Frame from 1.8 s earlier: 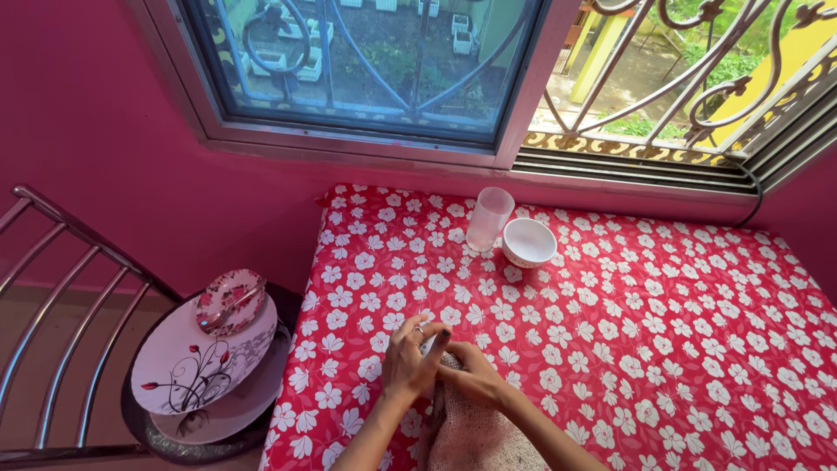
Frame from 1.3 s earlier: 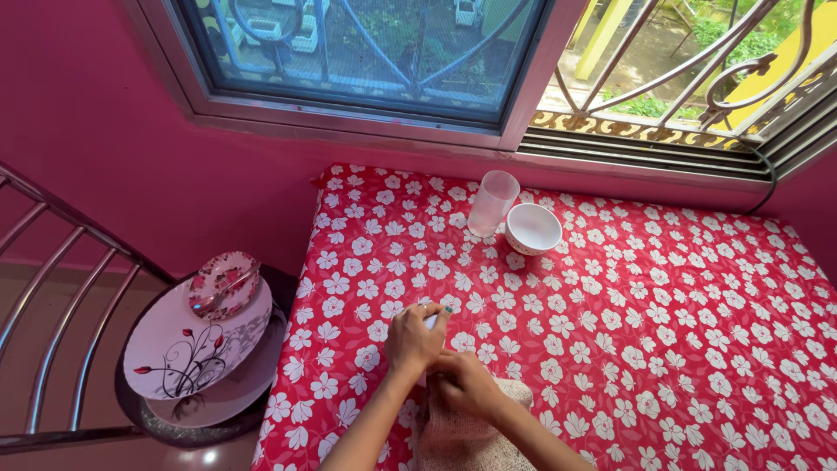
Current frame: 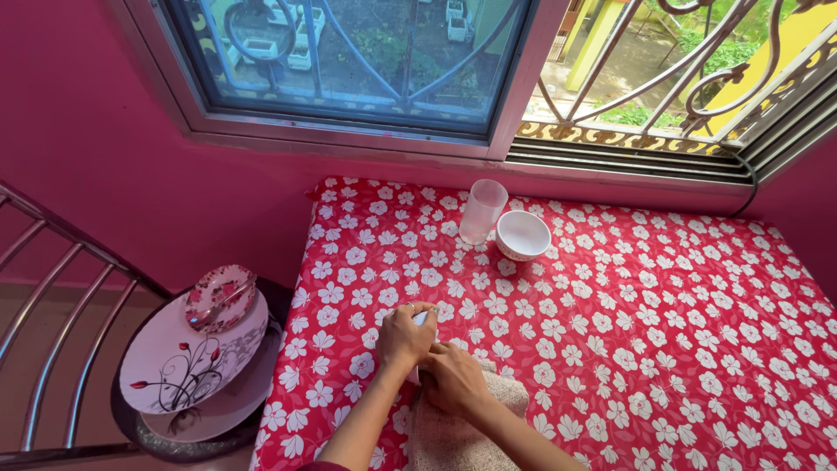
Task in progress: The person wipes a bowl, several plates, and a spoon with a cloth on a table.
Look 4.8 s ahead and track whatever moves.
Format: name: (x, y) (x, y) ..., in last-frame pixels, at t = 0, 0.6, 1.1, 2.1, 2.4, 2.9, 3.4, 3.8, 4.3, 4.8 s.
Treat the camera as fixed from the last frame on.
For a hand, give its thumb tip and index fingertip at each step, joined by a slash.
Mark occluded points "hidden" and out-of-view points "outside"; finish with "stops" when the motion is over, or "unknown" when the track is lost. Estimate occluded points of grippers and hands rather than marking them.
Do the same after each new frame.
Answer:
small white patterned bowl: (421, 335) (429, 332) (431, 338) (425, 338) (424, 326) (405, 348) (410, 343) (414, 339) stops
beige cloth: (466, 421) (469, 428) (459, 428) (460, 422) (466, 429) (535, 378) (507, 363) (499, 348) (505, 347) (507, 362)
left hand: (433, 312)/(430, 309) (437, 323)/(426, 311) (451, 332)/(446, 321) (434, 310)/(428, 305) (442, 323)/(419, 298) (407, 314)/(391, 306) (415, 311)/(400, 305) (418, 317)/(410, 305) stops
right hand: (431, 379)/(421, 368) (426, 357)/(425, 336) (434, 373)/(431, 341) (439, 393)/(433, 371) (432, 376)/(423, 358) (529, 315)/(510, 291) (435, 349)/(427, 321) (422, 377)/(412, 337) (426, 365)/(413, 354) (425, 368)/(422, 363)

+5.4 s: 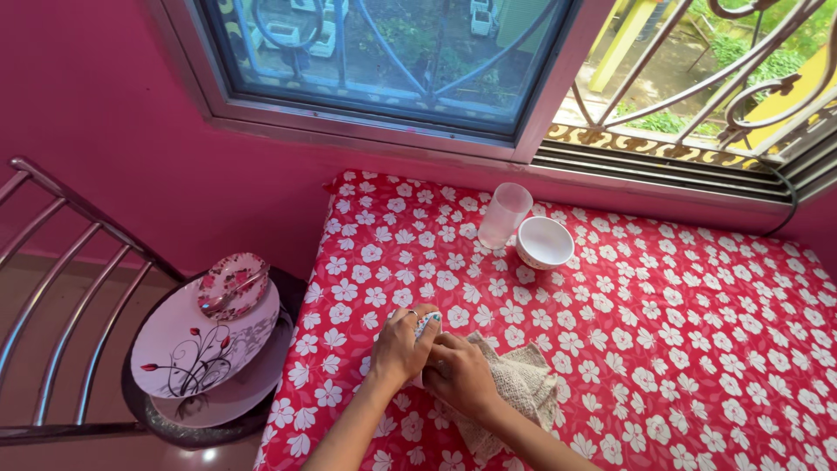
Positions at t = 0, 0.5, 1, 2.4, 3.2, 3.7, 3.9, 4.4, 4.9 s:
small white patterned bowl: (425, 335) (422, 343) (402, 348) (423, 329) (408, 317) (407, 335) (415, 341) (419, 308) (412, 315)
beige cloth: (510, 390) (513, 385) (517, 388) (503, 390) (483, 367) (489, 370) (489, 374) (491, 381) (481, 365)
left hand: (435, 317)/(430, 306) (430, 324)/(432, 306) (383, 330)/(394, 308) (429, 342)/(427, 317) (408, 323)/(409, 301) (409, 346)/(405, 320) (416, 353)/(416, 329) (407, 317)/(412, 299) (406, 326)/(407, 306)
right hand: (428, 368)/(422, 354) (429, 357)/(427, 338) (443, 374)/(430, 349) (447, 316)/(436, 297) (429, 304)/(413, 284) (421, 314)/(402, 295) (426, 318)/(411, 302) (424, 338)/(406, 310) (426, 317)/(407, 299)

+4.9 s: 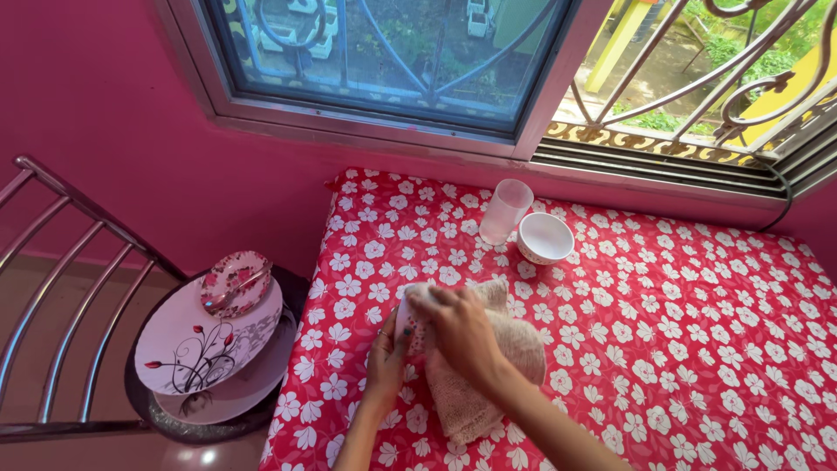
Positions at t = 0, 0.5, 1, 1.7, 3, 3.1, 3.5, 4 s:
small white patterned bowl: (413, 315) (405, 317) (413, 307) (400, 339) (417, 313) (421, 314) (419, 309) (425, 327)
beige cloth: (481, 364) (468, 378) (470, 376) (460, 396) (452, 382) (456, 382) stops
left hand: (407, 326)/(408, 306) (404, 326)/(403, 302) (403, 332)/(409, 314) (401, 315)/(417, 317) (410, 328)/(415, 309) (411, 328)/(415, 308) (408, 332)/(416, 315) (411, 339)/(423, 322)
right hand: (427, 316)/(409, 299) (416, 302)/(397, 285) (412, 335)/(390, 313) (444, 336)/(406, 304) (440, 289)/(426, 274) (447, 299)/(431, 280) (419, 336)/(397, 314) (456, 306)/(433, 286)

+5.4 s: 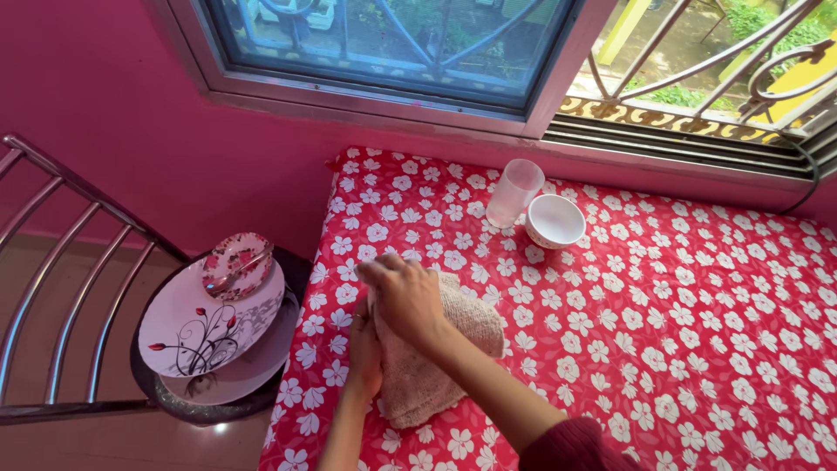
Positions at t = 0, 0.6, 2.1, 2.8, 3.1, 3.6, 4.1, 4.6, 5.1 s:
small white patterned bowl: hidden (382, 307) (385, 304) (387, 299) (402, 292) (391, 305) (397, 309) (404, 280) (406, 271)
beige cloth: (437, 351) (430, 372) (427, 369) (430, 358) (461, 338) (439, 357) (438, 364) (445, 360) (454, 342)
left hand: (376, 306)/(386, 289) (349, 316)/(363, 307) (373, 318)/(366, 300) (390, 315)/(380, 288) (396, 324)/(383, 290) (397, 330)/(383, 297) (382, 294)/(394, 288) (393, 306)/(400, 288) (391, 298)/(395, 281)
right hand: (375, 276)/(360, 268) (425, 317)/(413, 287) (424, 309)/(398, 296) (413, 270)/(402, 256) (396, 325)/(380, 302) (398, 275)/(397, 266) (446, 293)/(415, 266) (408, 290)/(389, 272) (399, 292)/(381, 273)

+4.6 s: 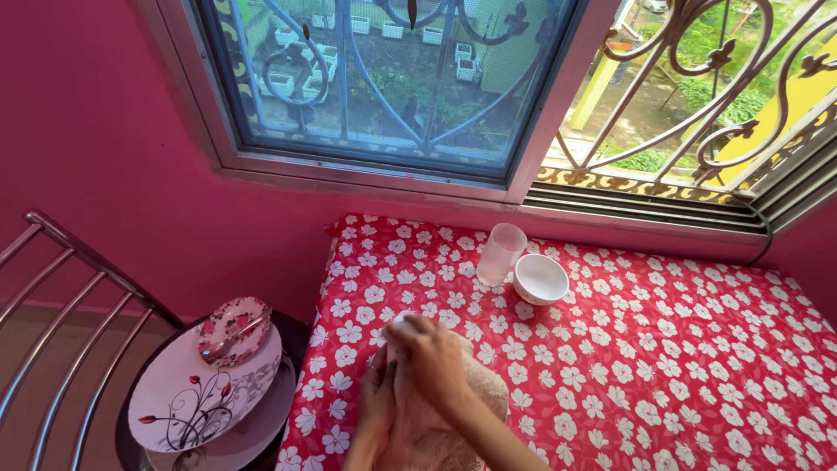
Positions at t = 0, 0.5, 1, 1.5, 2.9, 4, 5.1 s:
small white patterned bowl: (403, 335) (403, 324) (382, 333) (399, 337) (432, 337) (446, 362) (593, 317)
beige cloth: (445, 413) (452, 394) (426, 387) (434, 412) (430, 421) (454, 436) (601, 415)
left hand: (393, 361)/(398, 343) (390, 354)/(394, 336) (373, 359)/(373, 339) (389, 354)/(388, 334) (439, 331)/(434, 324) (437, 357)/(417, 331) (563, 325)/(543, 328)
right hand: (407, 344)/(389, 327) (399, 346)/(382, 329) (397, 308)/(391, 298) (442, 375)/(426, 362) (432, 383)/(420, 371) (449, 406)/(432, 401) (631, 388)/(624, 364)

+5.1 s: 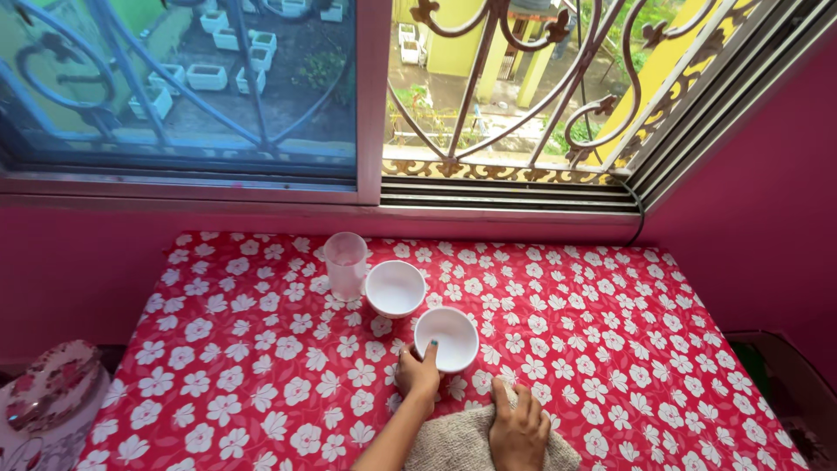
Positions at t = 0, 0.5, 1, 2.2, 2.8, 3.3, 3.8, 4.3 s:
small white patterned bowl: (446, 339) (460, 297) stops
beige cloth: (473, 440) (482, 427) (477, 419) (410, 393) (266, 391) (212, 383) (214, 381) (220, 405)
small pink floral plate: (52, 385) (52, 385) (52, 385) (52, 385) (52, 385) (52, 385) (61, 383) (50, 405)
metal spoon: (52, 395) (52, 395) (52, 395) (52, 395) (52, 395) (52, 395) (59, 401) (25, 434)
left hand: (435, 344)/(419, 347) (445, 312)/(407, 324) (423, 317)/(401, 339) (168, 425)/(163, 398) (114, 430)/(86, 389) (136, 403)/(99, 367) (111, 399)/(106, 388) (98, 401)/(96, 394)
right hand: (505, 406)/(498, 380) (502, 392)/(497, 359) (500, 389)/(496, 356) (377, 380)/(362, 359) (190, 367)/(191, 353) (162, 371)/(161, 353) (168, 367)/(167, 351) (171, 365)/(171, 351)

